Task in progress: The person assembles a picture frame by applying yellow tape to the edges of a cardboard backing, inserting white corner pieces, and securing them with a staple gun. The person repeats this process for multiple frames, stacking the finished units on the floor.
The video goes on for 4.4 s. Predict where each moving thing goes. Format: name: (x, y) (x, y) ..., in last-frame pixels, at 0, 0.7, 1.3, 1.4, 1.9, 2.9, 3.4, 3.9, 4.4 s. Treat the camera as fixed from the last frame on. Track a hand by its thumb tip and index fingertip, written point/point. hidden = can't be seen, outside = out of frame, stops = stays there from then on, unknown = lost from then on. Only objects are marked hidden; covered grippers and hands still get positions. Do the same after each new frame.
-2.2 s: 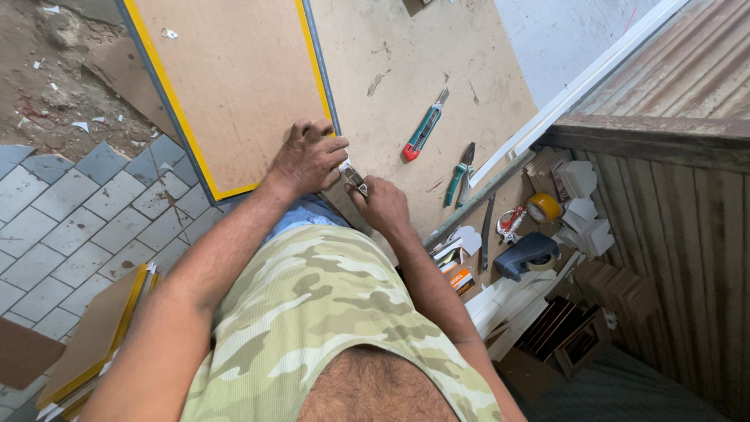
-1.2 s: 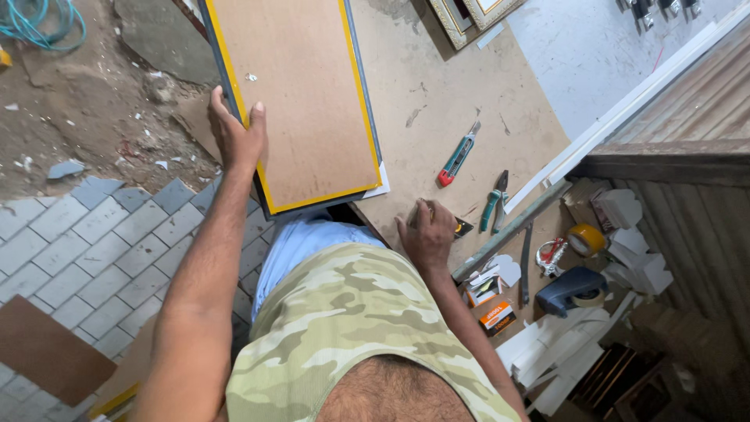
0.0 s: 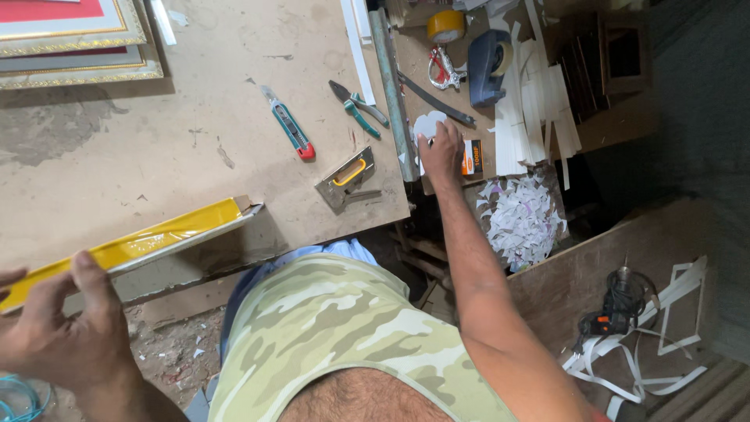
picture frame with yellow-taped backing and white corners: (123, 256) (134, 256) outside outside outside outside outside (35, 321) (72, 299)
white corner piece: (429, 124) (429, 124) (431, 128) (431, 128) (316, 142) (252, 177) (265, 231) (243, 258) (240, 214)
left hand: (91, 273)/(78, 284) (188, 247)/(152, 257) (228, 236)/(202, 216) (228, 225)/(217, 201) (239, 196)/(221, 178) (239, 196)/(231, 177) (252, 248)/(239, 229) (133, 327)/(124, 307) (244, 262)/(225, 212)
right hand: (418, 137)/(440, 119) (444, 139)/(466, 116) (422, 129)/(430, 123) (428, 127)/(433, 126) (349, 154)/(351, 151) (271, 180)/(288, 168) (267, 235)/(272, 217) (266, 252)/(261, 244) (265, 224)/(258, 223)

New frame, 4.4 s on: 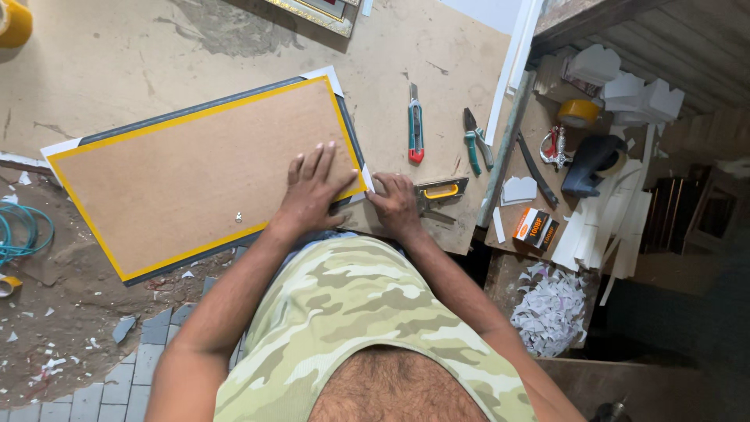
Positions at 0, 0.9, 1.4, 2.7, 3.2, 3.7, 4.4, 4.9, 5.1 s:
picture frame with yellow-taped backing and white corners: (209, 178) (202, 174) (201, 172) (251, 240) (310, 216) (416, 218) (365, 294) (364, 295) (335, 309)
metal staple gun with yellow handle: (438, 195) (381, 202) (375, 198) (525, 214) stops
white corner piece: (518, 190) (518, 190) (518, 190) (518, 190) (501, 187) (522, 167) (387, 160) (413, 188) (436, 258)
left hand: (340, 220)/(351, 172) (360, 195)/(358, 179) (360, 195)/(359, 176) (205, 269)/(163, 253) (324, 260)/(292, 241) (413, 270)/(401, 254) (483, 217)/(485, 206) (502, 241)/(492, 215) (493, 308)/(481, 288)
right hand: (372, 198)/(368, 194) (386, 212)/(396, 209) (364, 206)/(384, 209) (368, 169)/(357, 148) (500, 195)/(515, 194) (544, 173)/(545, 171) (459, 180)/(495, 159) (463, 203)/(498, 192) (461, 311)/(489, 260)

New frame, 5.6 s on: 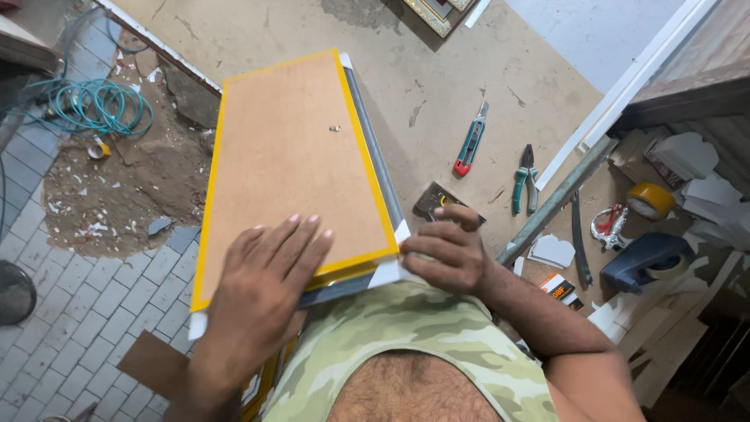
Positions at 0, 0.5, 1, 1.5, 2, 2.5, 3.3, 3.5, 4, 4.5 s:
picture frame with yellow-taped backing and white corners: (293, 176) (279, 103) (288, 111) (287, 118) (290, 124) (314, 115) (232, 237) (196, 302) (174, 396) (194, 385)
metal staple gun with yellow handle: (443, 205) (443, 205) (422, 188) (408, 183) (404, 184) (428, 181) hidden hidden hidden hidden
white corner piece: (393, 265) (385, 164) (386, 167) (387, 166) (382, 170) (175, 396) stops
left hand: (295, 301)/(318, 239) (361, 200)/(377, 166) (395, 189)/(390, 174) (395, 187)/(391, 173) (394, 187)/(392, 173) (316, 183)/(280, 186) (216, 286)/(231, 266) (193, 345)/(213, 342) (234, 406)/(203, 409) (214, 377)/(223, 380)
right hand: (407, 259)/(412, 258) (400, 188)/(397, 184) (424, 216)/(437, 191) (414, 197)/(428, 196) (401, 193)/(420, 196) (427, 186)/(442, 178) (329, 184)/(328, 184) (261, 225)/(266, 226) (195, 339)/(206, 334) (227, 328)/(224, 312)

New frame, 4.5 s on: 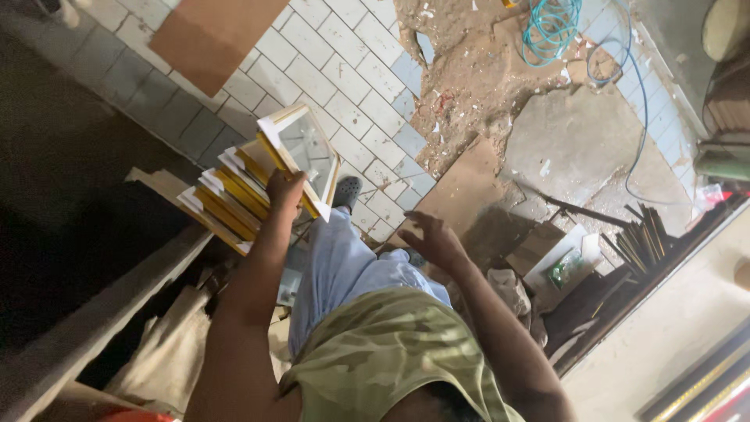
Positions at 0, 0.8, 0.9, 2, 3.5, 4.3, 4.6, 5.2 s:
picture frame with yellow-taped backing and white corners: (302, 155) (308, 113) (309, 109) (270, 140) stops
gold picture frame with dagger display and brown backing: outside outside outside outside (689, 294) outside outside (649, 312)
yellow tape roll: hidden hidden hidden hidden outside outside outside (629, 398)
left hand: (306, 169)/(295, 169) (311, 122)/(293, 122) (307, 125)/(291, 122) (400, 157)/(395, 144) (728, 213)/(741, 203) outside (688, 378)/(739, 399) (559, 379)/(587, 404)
right hand: (401, 233)/(409, 213) (471, 342)/(471, 334) (472, 338)/(474, 331) (480, 322)/(486, 321) (728, 373)/outside outside (630, 358)/(677, 378) (540, 299)/(552, 293)

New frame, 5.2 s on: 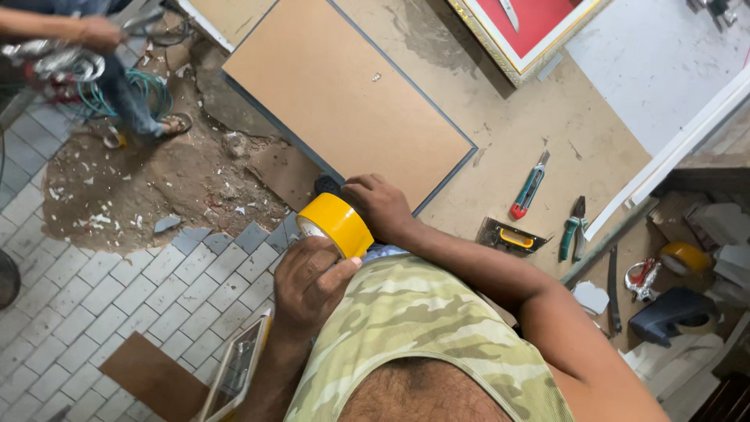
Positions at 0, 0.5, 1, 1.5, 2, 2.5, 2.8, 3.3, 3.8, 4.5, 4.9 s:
gold picture frame with dagger display and brown backing: (346, 108) (360, 144) stops
yellow tape roll: (334, 227) (364, 249) (381, 255) (371, 253) (386, 247) (370, 267) (362, 270) (366, 266) (368, 263) (368, 257) (372, 250)
left hand: (356, 261)/(352, 264) (389, 286)/(394, 284) (402, 285)/(397, 280) (378, 245)/(376, 243) (395, 239)/(391, 238) (384, 264)/(379, 259) (371, 271)/(370, 259) (378, 253)/(373, 252) (376, 249)/(374, 252) (379, 243)/(374, 245) (379, 241)/(374, 246)
right hand: (345, 204)/(344, 188) (404, 266)/(402, 252) (416, 273)/(423, 269) (419, 216)/(437, 199) (411, 237)/(408, 224) (455, 198)/(459, 198) (466, 184)/(468, 184) (464, 180)/(467, 179) (465, 181)/(469, 179) (395, 275)/(384, 233) (520, 179)/(557, 160)

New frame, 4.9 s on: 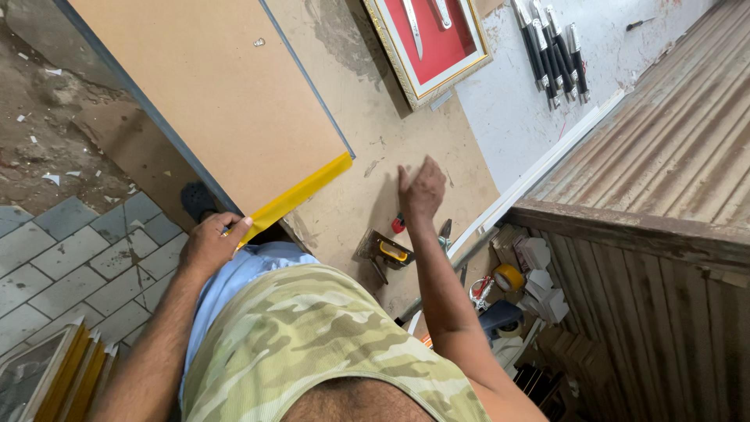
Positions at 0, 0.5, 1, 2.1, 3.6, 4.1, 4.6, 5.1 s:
gold picture frame with dagger display and brown backing: (205, 88) (205, 88) (205, 88) (205, 88) (205, 88) (232, 65) (249, 53) (253, 56)
yellow tape roll: (238, 232) (243, 233) (248, 230) (242, 229) (251, 215) (267, 202) (281, 189) (268, 167)
teal and red utility knife: (401, 220) (349, 198) (259, 228) (309, 159) (332, 105) stops
left hand: (247, 222)/(241, 227) (252, 222)/(246, 221) (258, 220)/(257, 220) (253, 225)/(242, 212) (278, 239)/(277, 214) (296, 233)/(292, 198) (293, 195)/(290, 174) (278, 179)/(294, 157)
right hand: (398, 169)/(430, 156) (348, 194)/(345, 183) (274, 241)/(286, 219) (309, 163)/(320, 139) (302, 229)/(284, 216) (375, 155)/(383, 169) (316, 218)/(328, 224) (282, 172)/(297, 151)

